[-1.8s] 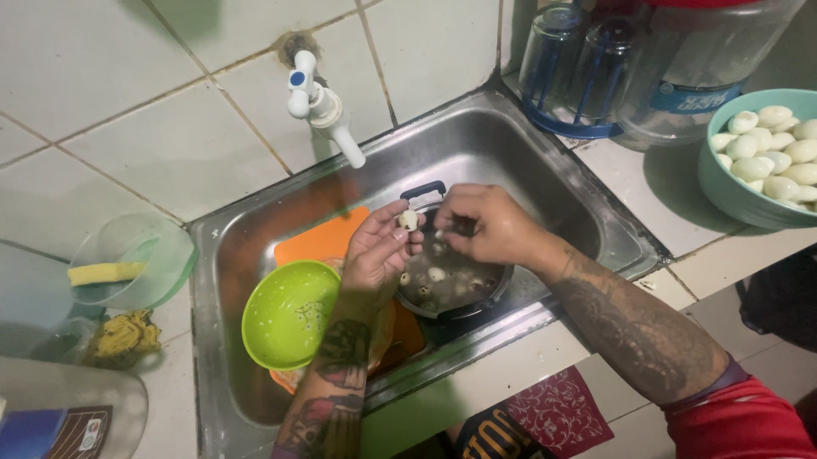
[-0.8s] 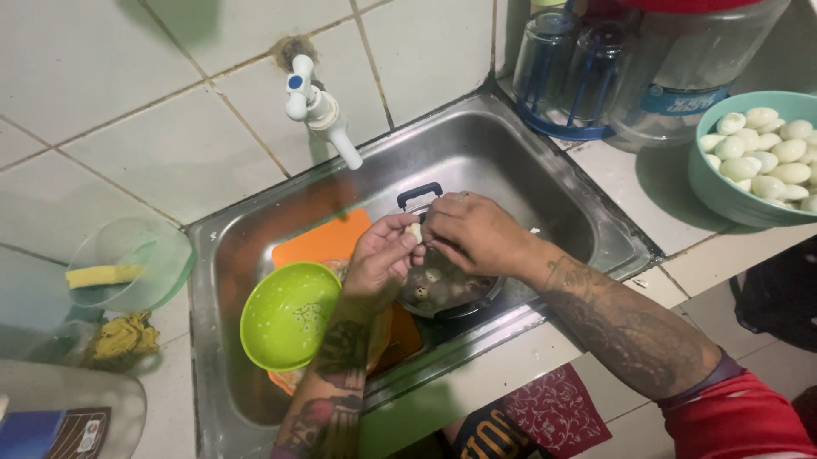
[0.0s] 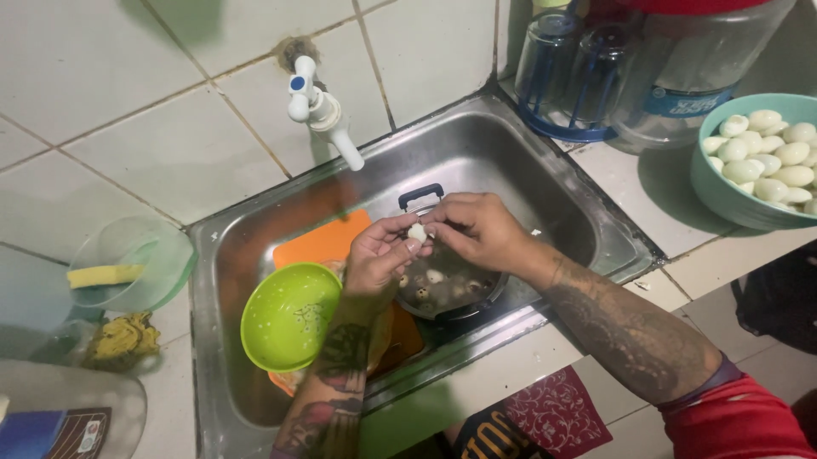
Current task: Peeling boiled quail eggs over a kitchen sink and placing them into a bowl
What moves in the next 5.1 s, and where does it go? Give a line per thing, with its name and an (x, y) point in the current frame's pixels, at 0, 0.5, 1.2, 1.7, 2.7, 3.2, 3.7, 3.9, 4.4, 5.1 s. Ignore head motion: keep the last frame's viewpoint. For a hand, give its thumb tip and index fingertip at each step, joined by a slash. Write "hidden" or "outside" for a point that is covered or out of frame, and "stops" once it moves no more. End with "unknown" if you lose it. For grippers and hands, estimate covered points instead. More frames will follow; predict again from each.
left hand: (415, 246)/(413, 222) (418, 245)/(417, 216) (429, 248)/(415, 216) (428, 245)/(415, 219) (425, 250)/(415, 218) (432, 245)/(417, 213) (422, 244)/(418, 218) (411, 236)/(409, 214) (415, 241)/(412, 218) (423, 247)/(420, 225)
right hand: (425, 229)/(425, 229) (438, 213)/(438, 213) (425, 230)/(421, 227) (429, 228)/(433, 225) (424, 232)/(423, 232) (428, 219)/(433, 222) (439, 200)/(441, 204) (442, 203)/(442, 197) (423, 234)/(419, 230) (434, 219)/(440, 224)

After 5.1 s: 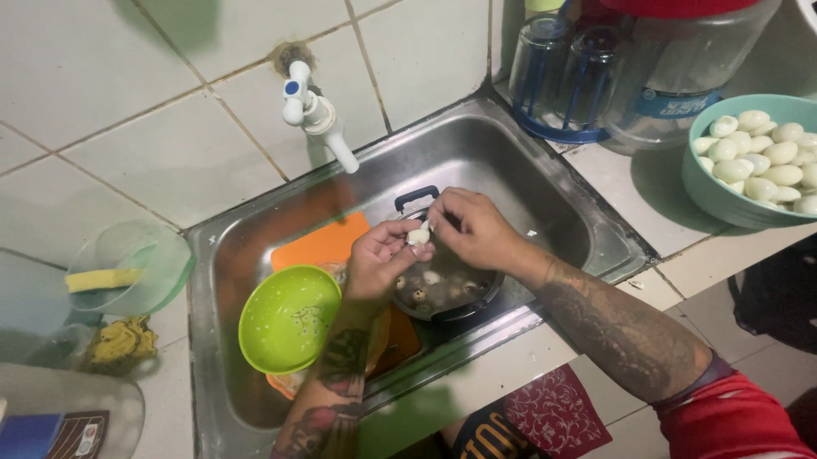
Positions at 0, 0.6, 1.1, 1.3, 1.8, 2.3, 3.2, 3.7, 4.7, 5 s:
small white quail egg: (417, 236) (418, 237) (425, 228) (428, 230) (432, 236) (433, 234) (435, 238) (444, 224) (445, 234) (447, 233)
left hand: (420, 248)/(417, 227) (417, 236)/(418, 231) (410, 234)/(412, 221) (408, 234)/(409, 216) (416, 248)/(432, 236) (401, 240)/(406, 228) (411, 245)/(413, 229) (419, 239)/(429, 235) (434, 248)/(435, 242) (429, 245)/(430, 245)
right hand: (430, 221)/(436, 226) (416, 248)/(404, 224) (429, 237)/(418, 215) (432, 241)/(420, 222) (433, 247)/(427, 231) (433, 249)/(419, 226) (436, 254)/(424, 231) (447, 241)/(432, 218) (453, 252)/(427, 213) (455, 251)/(433, 217)

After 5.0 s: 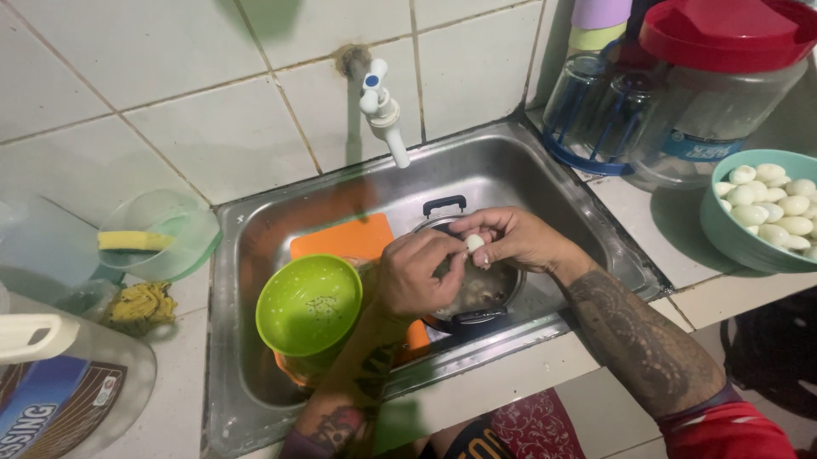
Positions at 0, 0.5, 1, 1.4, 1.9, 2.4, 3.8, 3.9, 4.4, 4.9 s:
small white quail egg: (475, 242) (476, 239) (777, 181) hidden hidden hidden hidden hidden hidden hidden
left hand: (463, 249)/(464, 250) (440, 277)/(436, 273) (455, 308)/(453, 287) (459, 306)/(457, 294) (459, 298)/(455, 289) (447, 277)/(455, 258) (468, 311)/(451, 300) (463, 315)/(453, 309) (475, 308)/(459, 282) (453, 288)/(451, 278)
right hand: (477, 263)/(459, 228) (473, 263)/(462, 199) (745, 189)/(798, 119) (484, 297)/(477, 276) (463, 302)/(467, 284) (463, 261)/(460, 251) (471, 305)/(470, 289) (475, 308)/(467, 293) (481, 277)/(457, 260) (471, 264)/(458, 250)

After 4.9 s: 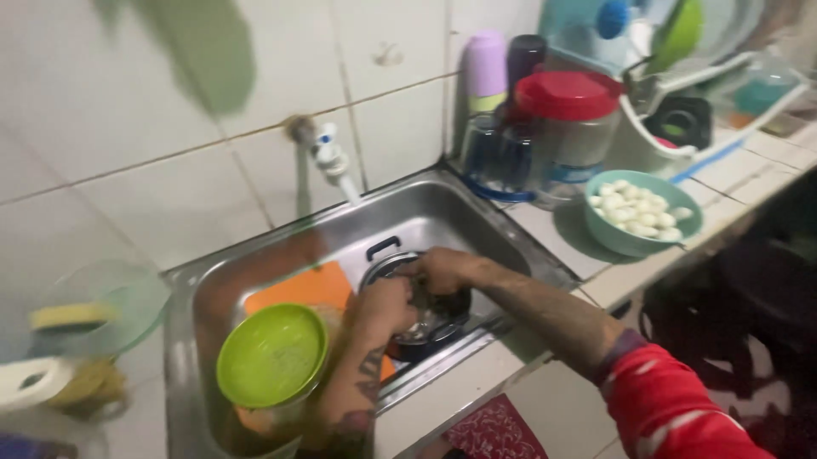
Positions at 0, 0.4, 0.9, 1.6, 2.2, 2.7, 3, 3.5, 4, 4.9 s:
small white quail egg: hidden hidden hidden (417, 314) (397, 259) (397, 258) (396, 255) (403, 255) (401, 254) (408, 263)
left hand: (411, 309)/(407, 302) (420, 300)/(411, 277) (403, 310)/(412, 294) (414, 320)/(416, 311) (407, 269)/(394, 248) (402, 267)/(390, 251) (398, 260)/(390, 245) (394, 256)/(394, 249) (395, 257)/(394, 246) (409, 265)/(401, 253)
right hand: (422, 290)/(409, 280) (429, 289)/(409, 271) (429, 275)/(406, 262) (426, 292)/(420, 282) (403, 264)/(400, 254) (402, 265)/(398, 253) (404, 259)/(402, 250) (406, 261)/(405, 247) (406, 257)/(405, 248) (412, 265)/(422, 263)

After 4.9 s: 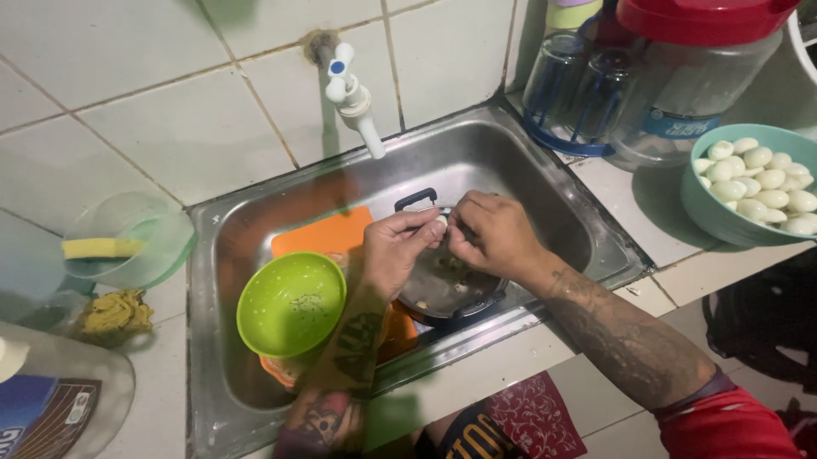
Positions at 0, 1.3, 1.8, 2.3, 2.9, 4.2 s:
left hand: (442, 226)/(435, 210) (438, 227)/(437, 218) (432, 231)/(438, 216) (434, 231)/(436, 216) (420, 223)/(430, 212) (425, 227)/(429, 215)
right hand: (445, 229)/(457, 226) (446, 234)/(453, 230) (453, 225)/(459, 223) (446, 228)/(451, 226) (444, 234)/(433, 228) (439, 242)/(446, 233)

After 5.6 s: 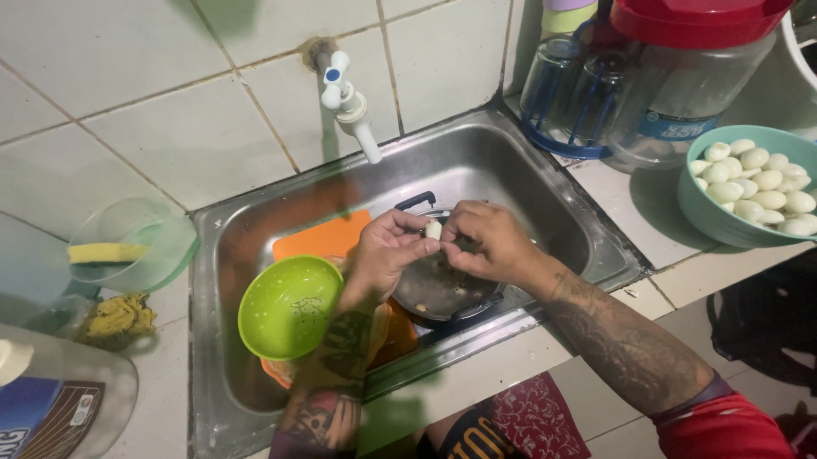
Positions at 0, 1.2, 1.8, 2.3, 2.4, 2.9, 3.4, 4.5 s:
left hand: (438, 245)/(427, 223) (431, 245)/(427, 225) (417, 231)/(422, 216) (434, 243)/(427, 213) (436, 248)/(433, 216) (434, 243)/(419, 211) (437, 244)/(423, 201) (441, 247)/(435, 214)
right hand: (438, 250)/(450, 243) (441, 244)/(448, 241) (442, 239)/(443, 229) (439, 240)/(444, 239) (441, 238)/(446, 238) (446, 224)/(443, 218) (436, 239)/(439, 231) (447, 229)/(450, 225)

